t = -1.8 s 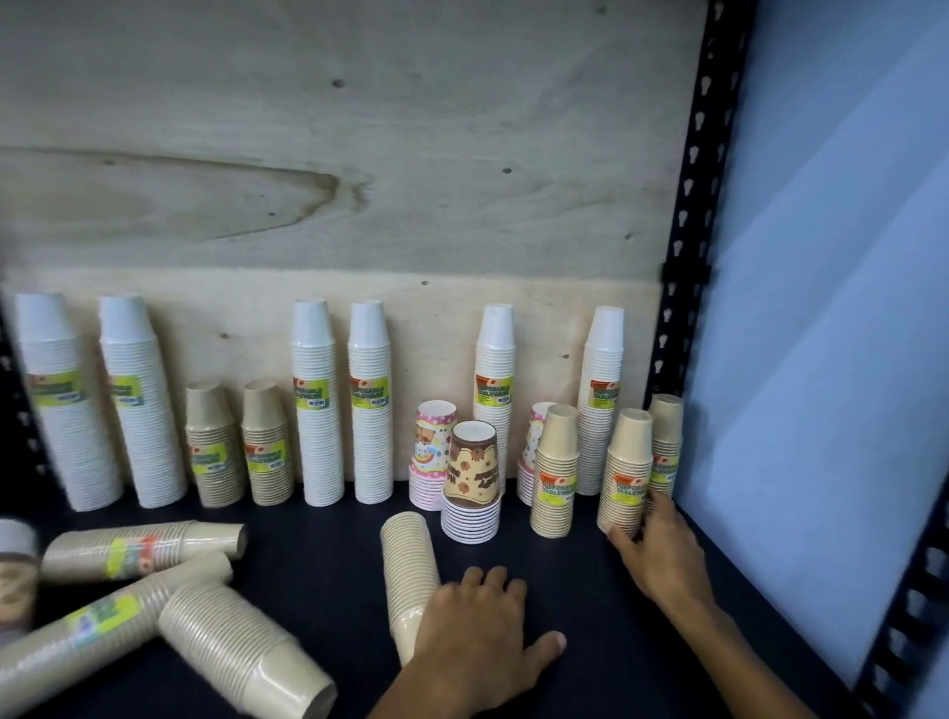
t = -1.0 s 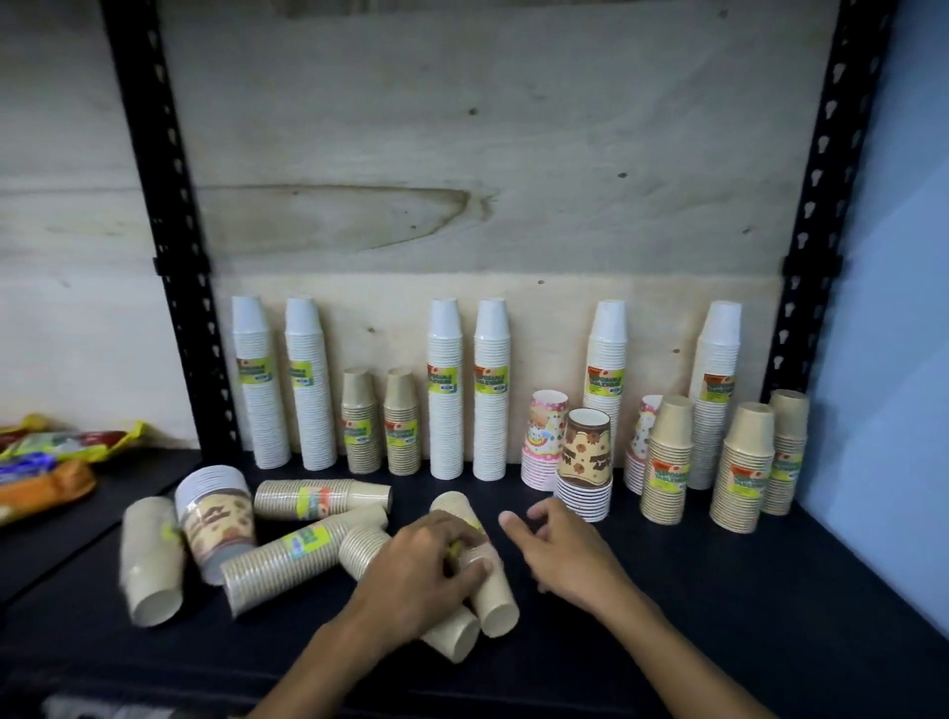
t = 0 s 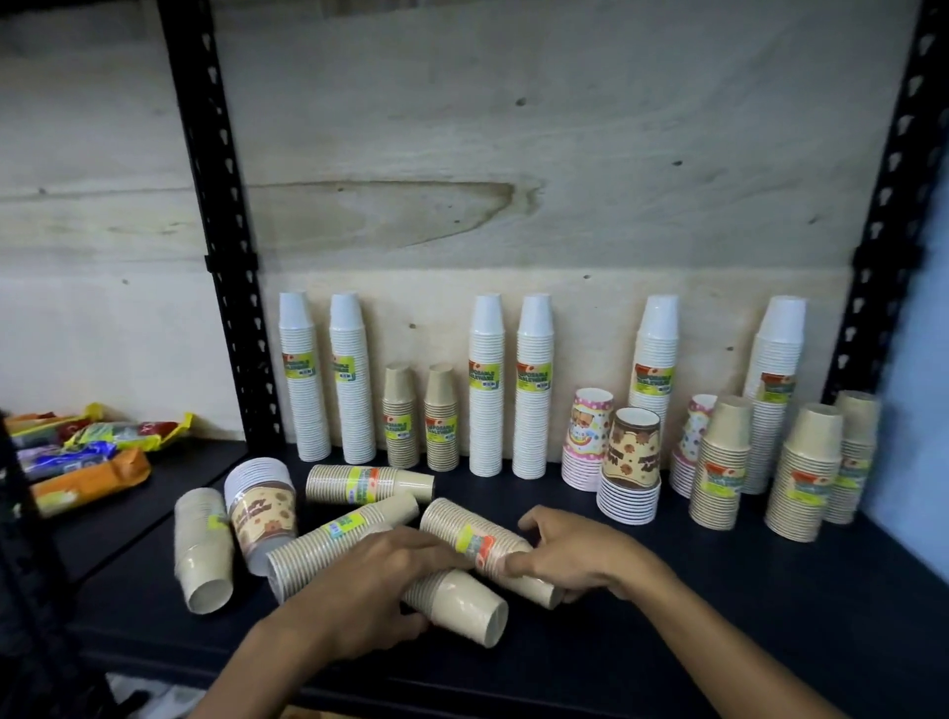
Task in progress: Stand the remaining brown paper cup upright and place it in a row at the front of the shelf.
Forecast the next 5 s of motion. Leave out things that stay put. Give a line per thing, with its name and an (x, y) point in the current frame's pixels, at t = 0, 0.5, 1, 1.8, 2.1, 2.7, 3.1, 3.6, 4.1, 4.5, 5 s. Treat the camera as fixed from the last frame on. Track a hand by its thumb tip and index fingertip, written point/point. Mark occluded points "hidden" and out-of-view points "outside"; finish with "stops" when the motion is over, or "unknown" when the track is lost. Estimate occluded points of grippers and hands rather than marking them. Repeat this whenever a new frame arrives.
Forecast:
brown paper cup stack: (489, 551) (650, 497) (658, 508) (657, 515) (622, 495) (589, 472) stops
brown paper cup stack: (437, 593) (510, 498) (528, 498) (523, 496) (522, 487) (525, 463) (505, 453) stops
brown paper cup stack: (369, 485) (369, 485) (369, 485) (369, 485) (369, 485) (369, 485) (369, 485) (369, 485) (371, 486) (379, 484) (401, 468)
brown paper cup stack: (338, 537) (338, 537) (338, 537) (338, 537) (338, 537) (338, 537) (338, 537) (338, 537) (346, 547) (359, 550) (431, 502)
left hand: (433, 612)/(482, 549) (533, 510)/(509, 452) (538, 543)/(516, 465) (533, 569)/(512, 493) (539, 558)/(510, 497) (541, 534)/(510, 481) (503, 554)/(475, 503) (356, 484)/(347, 475) (356, 495)/(363, 464) (358, 506)/(375, 455) (409, 507)/(380, 466)
right hand: (498, 564)/(514, 529) (637, 470)/(650, 431) (627, 475)/(637, 441) (641, 581)/(644, 522) (610, 558)/(619, 510) (576, 522)/(595, 486) (580, 547)/(609, 527) (421, 518)/(450, 560) (366, 486)/(423, 517) (387, 505)/(412, 506) (423, 463)/(448, 418)

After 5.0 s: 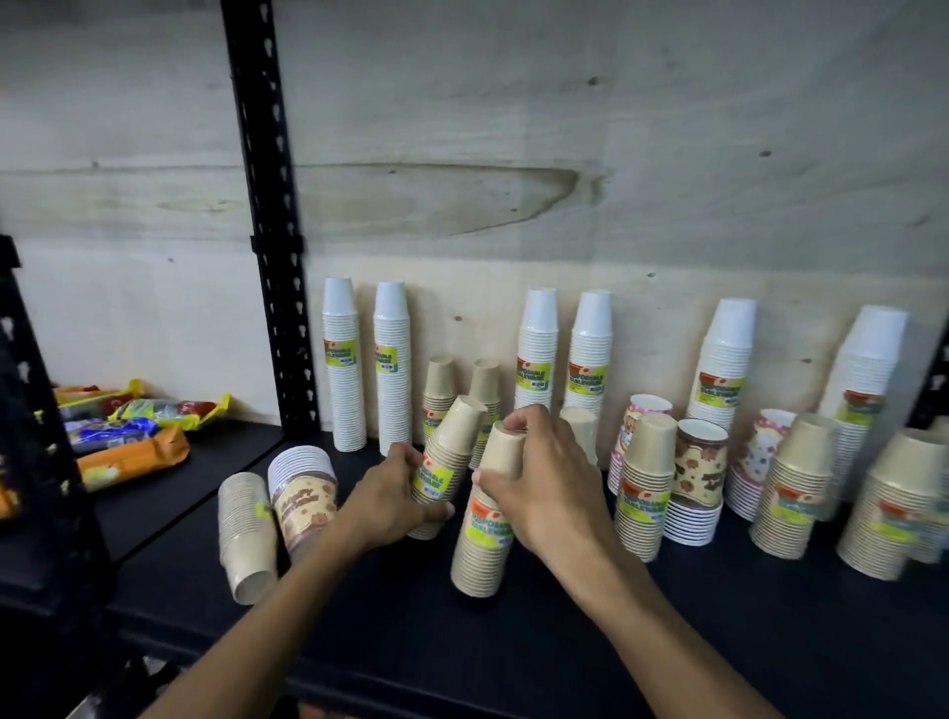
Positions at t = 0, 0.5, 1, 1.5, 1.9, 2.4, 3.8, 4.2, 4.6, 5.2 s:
brown paper cup stack: (443, 467) (476, 479) (475, 482) (492, 505) stops
brown paper cup stack: (488, 511) (547, 535) (548, 534) (602, 529) stops
brown paper cup stack: (248, 537) (248, 537) (248, 537) (248, 537) (248, 537) (247, 531) (293, 459) (311, 456) (316, 459) (333, 492)
brown patterned paper cup stack: (304, 501) (304, 501) (304, 501) (304, 501) (304, 501) (305, 504) (392, 482) (392, 480) (395, 480) (397, 523)
left hand: (452, 509)/(422, 464) (509, 522)/(474, 470) (497, 551)/(471, 488) (514, 582)/(486, 508) (415, 533)/(379, 472) (283, 542)/(263, 517) (291, 415)/(267, 373) (325, 461)/(313, 384) (334, 476)/(306, 410) (346, 520)/(326, 441)
right hand: (477, 468)/(504, 421) (515, 502)/(546, 441) (514, 597)/(567, 513) (563, 590)/(616, 533) (494, 594)/(552, 581) (309, 526)/(358, 504) (375, 432)/(399, 408) (368, 461)/(399, 414) (368, 477)/(400, 413) (368, 524)/(405, 445)

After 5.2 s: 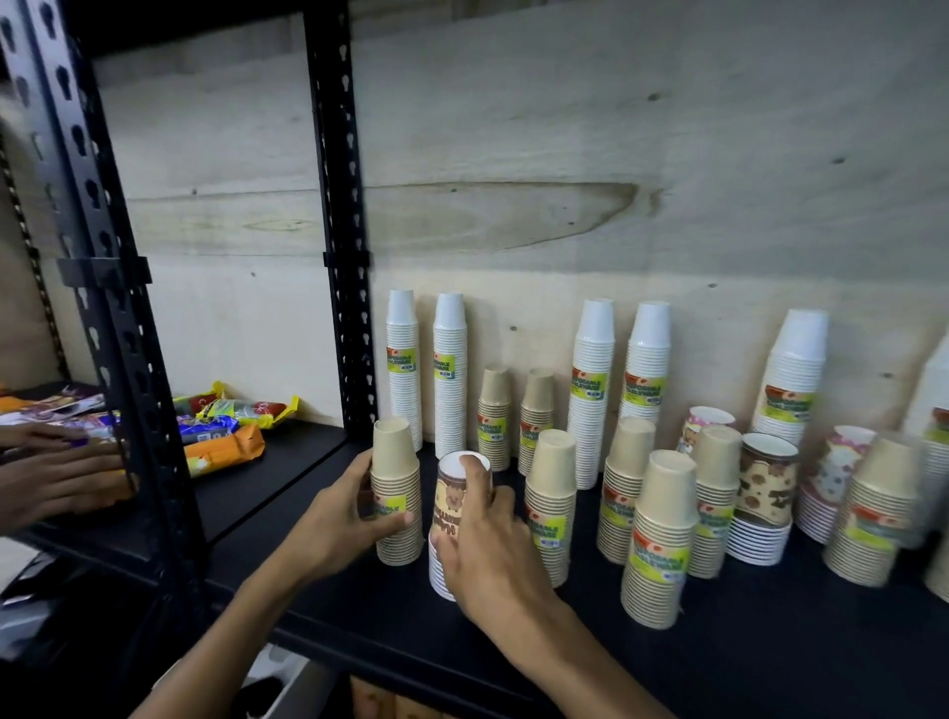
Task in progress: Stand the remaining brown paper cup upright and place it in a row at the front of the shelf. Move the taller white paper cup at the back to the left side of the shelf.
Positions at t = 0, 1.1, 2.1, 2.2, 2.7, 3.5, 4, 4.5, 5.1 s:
brown paper cup stack: (396, 491) (805, 636) (871, 548) stops
brown patterned paper cup stack: (457, 523) outside outside outside outside outside outside outside hidden
tall white paper cup stack: (789, 402) (789, 402) (789, 402) (789, 402) (789, 402) (795, 406) (828, 300) (732, 127) (437, 207)
tall white paper cup stack: (931, 415) (931, 415) (931, 415) (931, 415) (931, 415) (934, 434) outside outside (558, 181)
left hand: (411, 516)/(393, 442) (849, 688)/(797, 548) (918, 581)/(810, 452) (911, 519)/(810, 409) (869, 345)/(790, 303) (848, 374)/(793, 343) (886, 242)/(813, 203) (800, 23)/outside (472, 127)/(424, 46)
right hand: (434, 520)/(468, 448) outside outside outside outside (914, 382)/(945, 382) outside outside (549, 82)/outside

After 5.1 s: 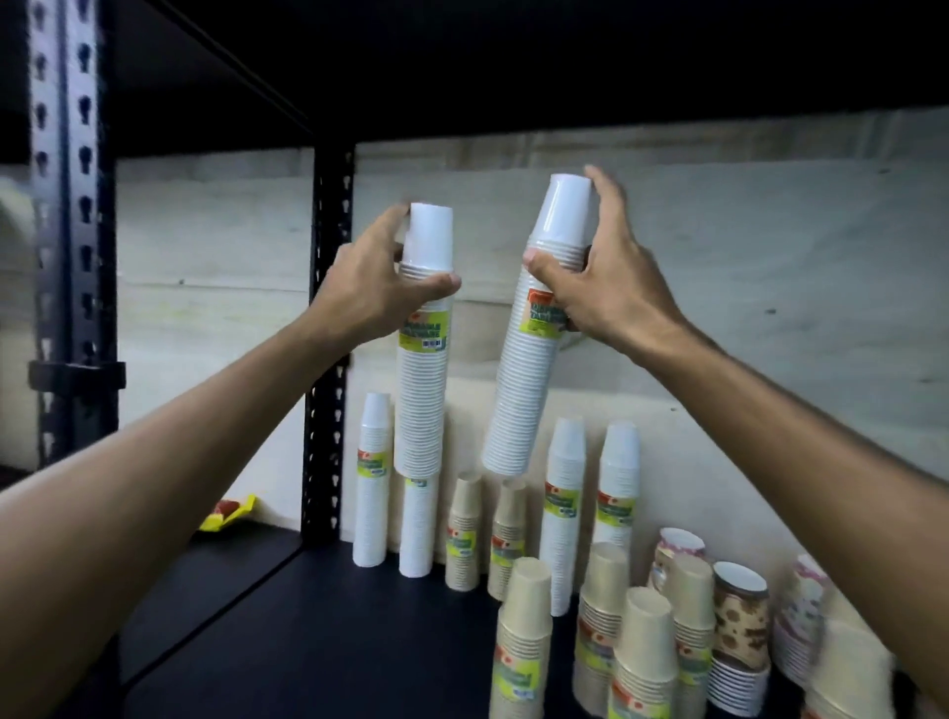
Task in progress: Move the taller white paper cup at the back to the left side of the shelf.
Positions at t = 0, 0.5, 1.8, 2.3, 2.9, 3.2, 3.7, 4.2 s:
tall white paper cup stack: (424, 338) (351, 438) (346, 495) (354, 495) stops
tall white paper cup stack: (535, 325) (424, 446) (397, 502) (401, 502) (392, 496) stops
left hand: (461, 275)/(423, 206) (386, 388)/(354, 327) (355, 543)/(333, 481) (357, 573)/(347, 523) (344, 569)/(346, 516) (328, 533)/(362, 514) (348, 563)/(369, 515) (349, 571)/(365, 514)
right hand: (530, 250)/(594, 163) (420, 390)/(457, 344) (379, 520)/(426, 483) (386, 576)/(418, 541) (384, 561)/(424, 534) (383, 555)/(420, 522) (374, 565)/(420, 516) (374, 567)/(411, 522)

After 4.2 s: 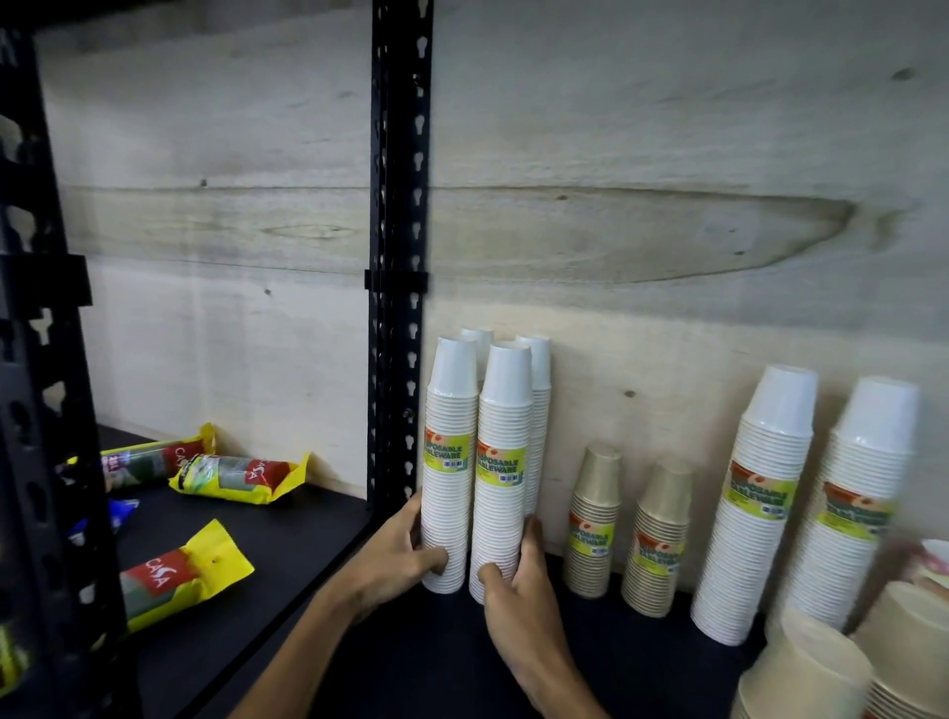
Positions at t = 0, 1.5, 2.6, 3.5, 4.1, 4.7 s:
tall white paper cup stack: (448, 464) (447, 463) (446, 462) (469, 465) stops
tall white paper cup stack: (756, 503) (756, 503) (756, 503) (756, 503) (757, 503) (797, 434)
tall white paper cup stack: (850, 513) (850, 513) (850, 513) (850, 513) (864, 520) (920, 453)
left hand: (443, 568)/(456, 490) (448, 578)/(447, 500) (452, 584)/(444, 497) (696, 405)/(645, 341) (837, 405)/(794, 360) (862, 337)/(819, 264)
right hand: (479, 567)/(518, 503) (482, 561)/(513, 516) (474, 572)/(511, 528) (859, 333)/(891, 301) (866, 408)/(883, 398) (916, 353)/(937, 345)

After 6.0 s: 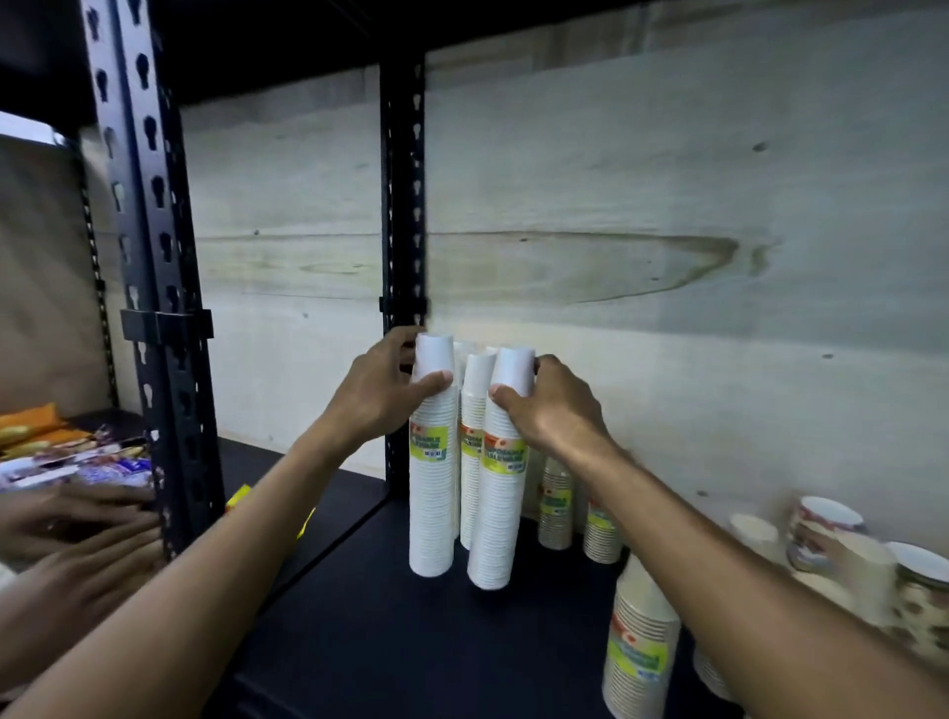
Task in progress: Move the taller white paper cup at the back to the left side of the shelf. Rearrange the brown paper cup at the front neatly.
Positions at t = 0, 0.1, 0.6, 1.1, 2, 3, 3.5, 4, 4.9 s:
brown paper cup stack: (752, 537) (752, 537) (752, 537) (752, 537) (752, 537) (752, 537) (752, 537) (741, 609) (620, 523)
brown paper cup stack: (641, 645) (641, 645) (641, 645) (641, 645) (641, 645) (641, 645) (641, 645) (649, 628) (560, 513)
tall white paper cup stack: (501, 467) (493, 472) (483, 472) (487, 473) (471, 464) stops
left hand: (449, 372)/(426, 331) (443, 386)/(426, 344) (442, 424)/(421, 376) (431, 541)/(421, 489) (434, 551)/(430, 493) (443, 578)/(428, 560) (595, 484)/(573, 485) (696, 589)/(673, 529) (580, 474)/(566, 438)
right hand: (492, 383)/(527, 373) (481, 395)/(516, 385) (468, 412)/(506, 401) (467, 543)/(495, 507) (447, 542)/(482, 507) (496, 511)/(532, 472) (698, 475)/(721, 450) (732, 549)/(721, 512) (626, 481)/(617, 447)

